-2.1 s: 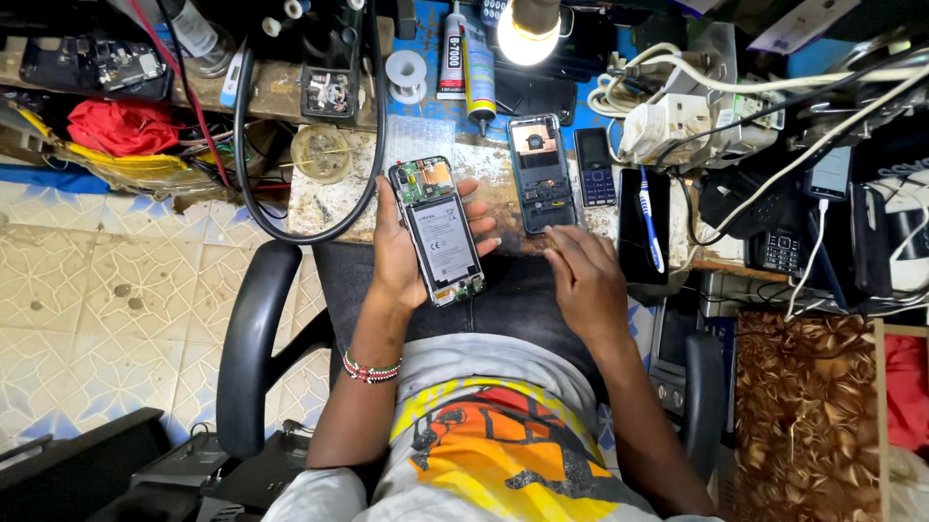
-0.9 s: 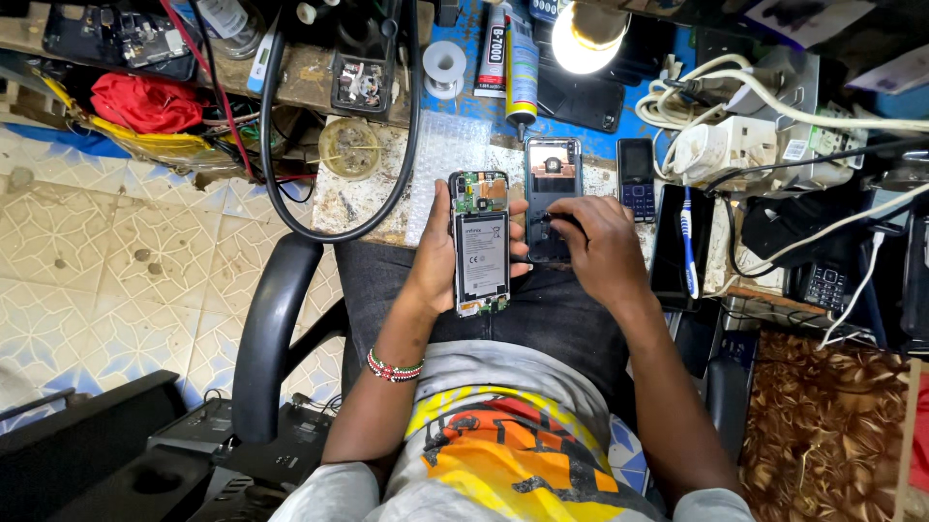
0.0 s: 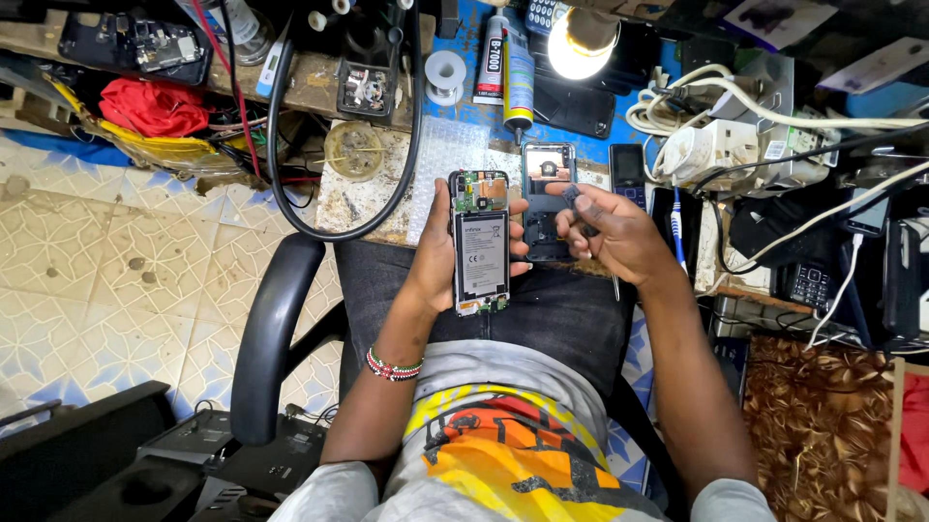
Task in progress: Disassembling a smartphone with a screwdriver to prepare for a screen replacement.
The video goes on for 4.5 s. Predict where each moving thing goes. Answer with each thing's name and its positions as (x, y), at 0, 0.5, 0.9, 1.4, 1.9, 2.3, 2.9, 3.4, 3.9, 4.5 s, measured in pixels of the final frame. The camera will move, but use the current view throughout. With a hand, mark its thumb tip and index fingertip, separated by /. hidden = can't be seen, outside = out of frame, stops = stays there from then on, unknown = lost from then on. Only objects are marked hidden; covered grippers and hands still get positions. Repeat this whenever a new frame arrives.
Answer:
opened smartphone with exposed battery: (480, 242) (477, 241) (476, 242) (474, 244) (474, 243) (474, 242) (470, 228) (496, 219) (505, 220) (509, 228)
small black speaker cover strip: (579, 212) (578, 225) (568, 245) (566, 256) (566, 243) (570, 242) (583, 252) (575, 286) (538, 333) (551, 321)
left hand: (438, 184)/(524, 203) (434, 182)/(521, 201) (433, 183)/(522, 202) (431, 185)/(522, 203) (431, 184)/(521, 202) (431, 183)/(521, 202) (425, 181)/(503, 188) (485, 228)/(519, 200) (502, 270)/(516, 197) (514, 289)/(515, 199)
right hand: (579, 202)/(552, 186) (582, 202)/(553, 207) (557, 240)/(551, 248) (543, 247)/(541, 240) (577, 231)/(551, 223) (575, 233)/(556, 221) (598, 238)/(589, 226) (598, 279)/(605, 261) (577, 314)/(569, 309) (590, 313)/(590, 303)

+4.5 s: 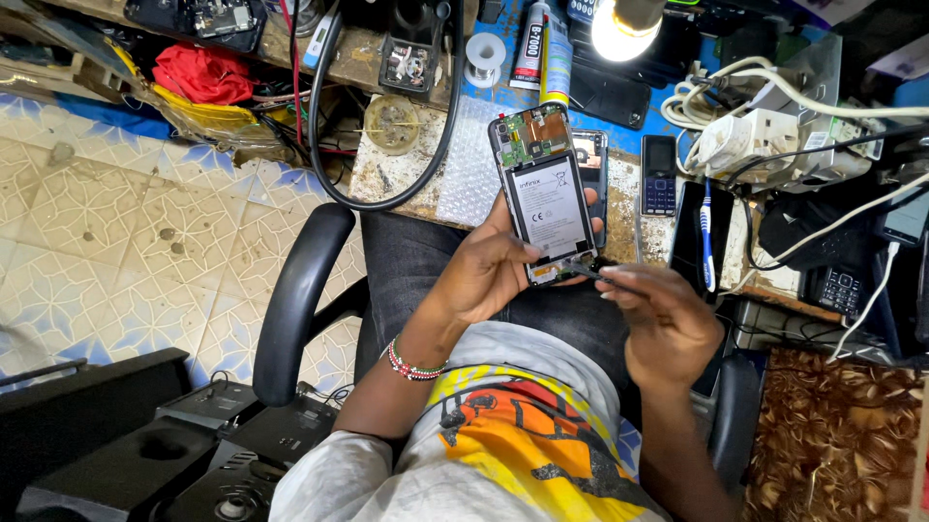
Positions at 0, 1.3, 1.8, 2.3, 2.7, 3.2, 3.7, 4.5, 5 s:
opened smartphone with exposed battery: (543, 194) (549, 186) (558, 183) (555, 183) (560, 176) (534, 185) (420, 129) (406, 213) (453, 191)
small black speaker cover strip: (586, 267) (574, 262) (568, 261) (563, 262) (571, 260) (543, 259) (446, 207) (426, 271) (474, 257)
left hand: (543, 253)/(550, 167) (561, 276)/(557, 161) (561, 277)/(566, 170) (554, 272)/(566, 172) (565, 270)/(568, 167) (561, 271)/(578, 192) (453, 216)/(469, 146) (432, 280)/(447, 216) (479, 266)/(496, 198)
right hand: (616, 285)/(617, 275) (602, 253)/(611, 240) (598, 260)/(585, 268) (591, 265)/(580, 269) (582, 284)/(580, 260) (566, 264)/(549, 262) (642, 242)/(634, 233) outside (644, 234)/(635, 233)

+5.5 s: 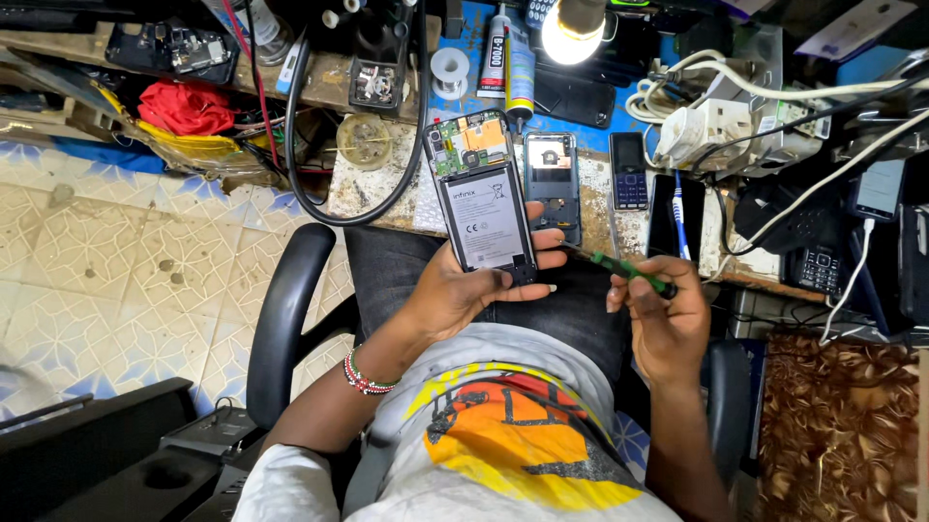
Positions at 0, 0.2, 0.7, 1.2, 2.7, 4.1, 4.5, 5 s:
opened smartphone with exposed battery: (480, 203) (471, 191) (484, 211) (496, 212) (506, 208) (483, 190) (494, 197) (493, 194)
small black speaker cover strip: (508, 277) (494, 259) (493, 269) (503, 269) (523, 268) (502, 245) stops
green-handled screwdriver: (618, 268) (629, 260) (610, 264) (605, 263) (627, 278) (563, 284) stops
left hand: (517, 286)/(534, 208) (500, 271)/(516, 205) (493, 277)/(516, 229) (503, 276)/(528, 228) (523, 279)/(547, 219) (510, 251)/(521, 194) (511, 258)/(523, 197) (515, 257)/(529, 205)
right hand: (638, 281)/(644, 267) (646, 271)/(648, 262) (626, 266)/(624, 258) (619, 265)/(616, 258) (643, 282)/(645, 274) (570, 298)/(575, 286) (577, 290)/(577, 272) (575, 286)/(576, 291)

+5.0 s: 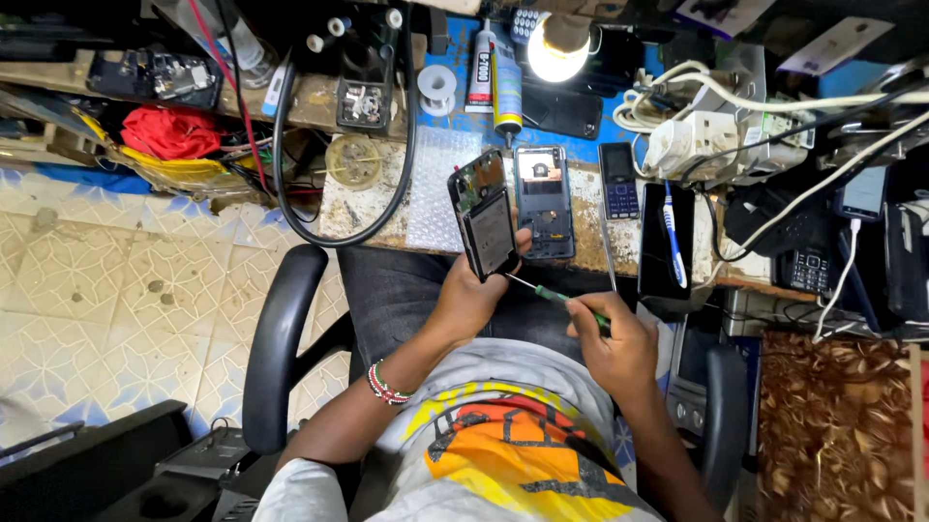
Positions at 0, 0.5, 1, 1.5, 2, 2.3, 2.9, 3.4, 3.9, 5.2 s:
opened smartphone with exposed battery: (485, 215) (454, 213) (468, 231) (487, 239) (486, 240) (482, 238) (482, 239) (485, 240) (482, 235) (475, 219)
small black speaker cover strip: (501, 268) (465, 272) (464, 290) (488, 302) (488, 303) (488, 302) (488, 302) (487, 303) (483, 297) (477, 272)
green-handled screwdriver: (563, 300) (602, 279) (580, 280) (594, 283) (594, 283) (593, 285) (593, 287) (593, 285) (551, 328) (526, 317)
left hand: (509, 277)/(522, 224) (448, 227)/(490, 229) (427, 211)/(504, 234) (445, 217)/(532, 241) (447, 218)/(534, 242) (441, 217)/(532, 240) (440, 216)/(530, 240) (443, 218)/(530, 241) (444, 215)/(520, 224) (443, 216)/(502, 208)
right hand: (571, 303)/(572, 308) (609, 283)/(614, 273) (586, 284)/(591, 274) (608, 285)/(610, 277) (610, 288)/(613, 279) (600, 292)/(609, 285) (599, 297)/(611, 291) (602, 295)/(611, 288) (563, 339)/(566, 329) (553, 320)/(550, 334)

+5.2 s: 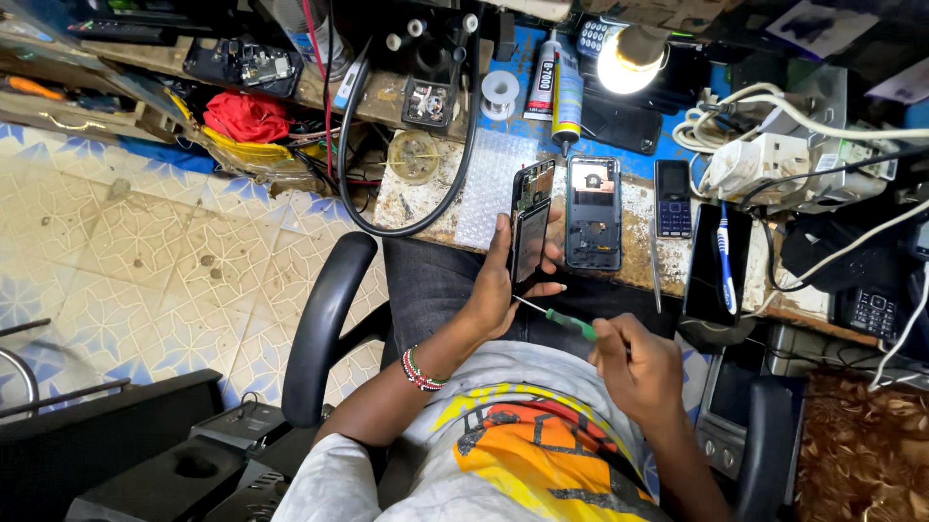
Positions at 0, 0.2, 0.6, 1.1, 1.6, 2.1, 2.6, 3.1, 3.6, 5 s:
opened smartphone with exposed battery: (530, 222) (539, 215) (558, 208) (554, 217) (504, 200) (513, 209) (544, 227) (554, 236) (553, 229) (552, 228)
small black speaker cover strip: (525, 274) (534, 267) (550, 269) (545, 277) (509, 261) (511, 272) (521, 283) (529, 289) (542, 292) (543, 290)
green-handled screwdriver: (570, 323) (578, 318) (599, 309) (594, 314) (644, 292) (630, 291) (631, 290) (635, 291) (653, 290) (606, 330)
left hand: (500, 215)/(556, 214) (510, 208)/(564, 206) (528, 197)/(583, 202) (526, 204)/(577, 208) (468, 182)/(538, 188) (474, 185)/(558, 210) (512, 197)/(573, 247) (530, 205)/(581, 254) (518, 199)/(599, 240) (515, 200)/(594, 221)
right hand: (598, 329)/(593, 343) (609, 323)/(601, 338) (606, 324)/(627, 293) (608, 315)/(610, 326) (643, 294)/(653, 288) (632, 297)/(640, 288) (630, 296)/(641, 285) (635, 295)/(643, 286) (662, 296)/(671, 289) (615, 337)/(613, 332)

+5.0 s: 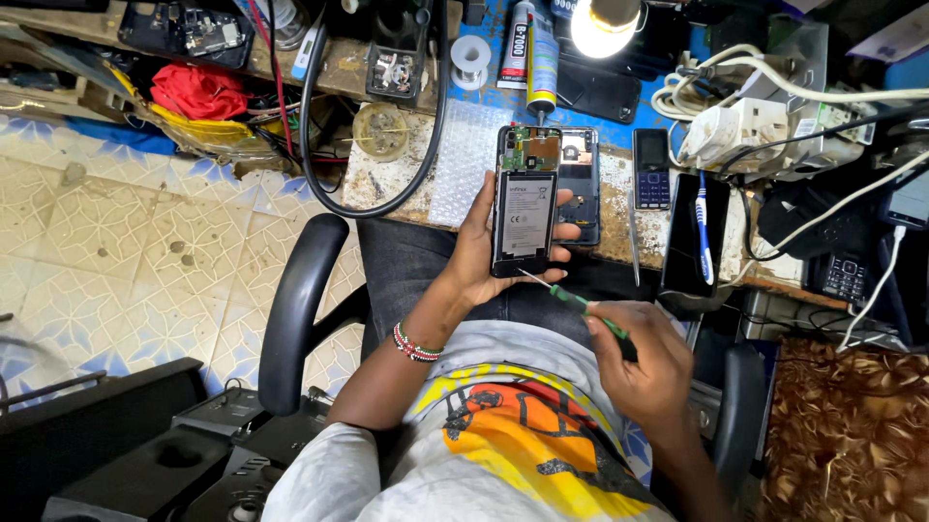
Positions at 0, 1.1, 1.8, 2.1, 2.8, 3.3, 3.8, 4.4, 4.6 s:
opened smartphone with exposed battery: (525, 202) (520, 192) (521, 192) (526, 195) (490, 183) (490, 181) (509, 187) (516, 192) (524, 197)
small black speaker cover strip: (518, 267) (519, 251) (523, 252) (526, 255) (498, 248) (495, 246) (514, 252) (529, 256) (537, 258)
green-handled screwdriver: (582, 306) (580, 291) (583, 291) (585, 291) (601, 222) (600, 214) (638, 216) (626, 199) (627, 200)
black motherboard cover plate: (576, 178) (576, 178) (576, 178) (576, 178) (576, 178) (576, 178) (594, 195) stops
left hand: (486, 173)/(570, 193) (482, 189)/(553, 183) (483, 192)/(554, 185) (489, 191)/(557, 188) (452, 166)/(525, 164) (452, 164)/(528, 169) (468, 166)/(558, 179) (475, 175)/(562, 176) (486, 188)/(568, 177)
right hand: (591, 314)/(588, 308) (590, 301)/(591, 290) (607, 288)/(597, 313) (603, 291)/(594, 300) (586, 237)/(590, 189) (585, 230)/(588, 190) (623, 208)/(607, 217) (594, 201)/(596, 204) (587, 192)/(593, 195)

